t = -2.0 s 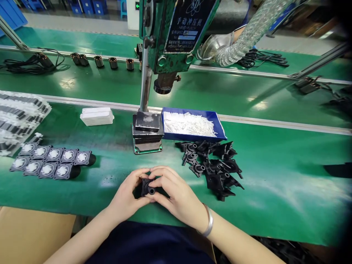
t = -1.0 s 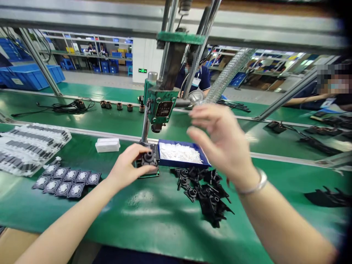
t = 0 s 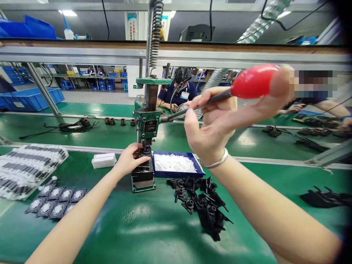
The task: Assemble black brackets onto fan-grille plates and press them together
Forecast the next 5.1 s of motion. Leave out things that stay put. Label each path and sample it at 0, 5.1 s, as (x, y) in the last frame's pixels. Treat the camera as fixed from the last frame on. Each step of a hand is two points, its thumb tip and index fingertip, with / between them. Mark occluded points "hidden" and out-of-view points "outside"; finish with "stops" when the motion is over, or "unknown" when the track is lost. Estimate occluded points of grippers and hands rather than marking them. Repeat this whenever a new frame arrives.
right hand: (189, 106)/(205, 85) outside

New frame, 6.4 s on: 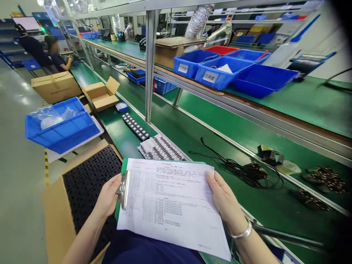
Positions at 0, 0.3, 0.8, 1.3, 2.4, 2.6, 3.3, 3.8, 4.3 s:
green clipboard with printed sheets: (168, 203) (165, 199) (163, 194) (160, 195) (159, 197) (163, 198) (165, 202) (163, 203) (160, 205)
left hand: (123, 176)/(128, 172) (122, 175)/(127, 171) (122, 174)/(124, 170) (122, 176)/(121, 172) (125, 183)/(120, 173) (127, 184)/(120, 172) (126, 188)/(119, 175) (127, 189)/(119, 176) (125, 188)/(117, 177)
right hand: (207, 173)/(199, 167) (201, 168)/(194, 165) (200, 166)/(193, 159) (199, 165)/(190, 160) (200, 174)/(196, 157) (200, 178)/(200, 159) (200, 181)/(199, 166) (201, 184)/(198, 172) (202, 186)/(198, 173)

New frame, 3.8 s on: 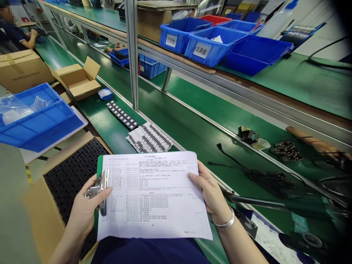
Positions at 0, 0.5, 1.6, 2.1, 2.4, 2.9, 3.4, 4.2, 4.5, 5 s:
right hand: (190, 172)/(188, 159) (191, 173)/(188, 160) (192, 170)/(186, 162) (191, 169)/(185, 161) (192, 169)/(185, 163) (193, 171)/(186, 163) (193, 173)/(187, 165) stops

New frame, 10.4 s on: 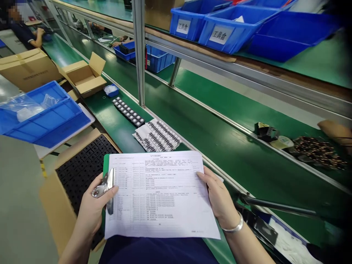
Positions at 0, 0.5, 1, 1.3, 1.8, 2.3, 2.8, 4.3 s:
green clipboard with printed sheets: (159, 194) (155, 196) (152, 197) (149, 197) (143, 198) (136, 200) (129, 210) (122, 208)
left hand: (117, 186)/(109, 171) (112, 188)/(105, 174) (108, 190)/(103, 175) (94, 187)/(97, 176) (84, 191)/(90, 180) (89, 201)/(86, 185) (84, 205)/(83, 189) (82, 203)/(82, 189)
right hand: (196, 171)/(191, 161) (190, 169)/(187, 161) (187, 168)/(184, 159) (186, 165)/(182, 158) (179, 165)/(176, 157) (171, 162)/(173, 149) (153, 146)/(152, 136) (129, 168)/(132, 173)

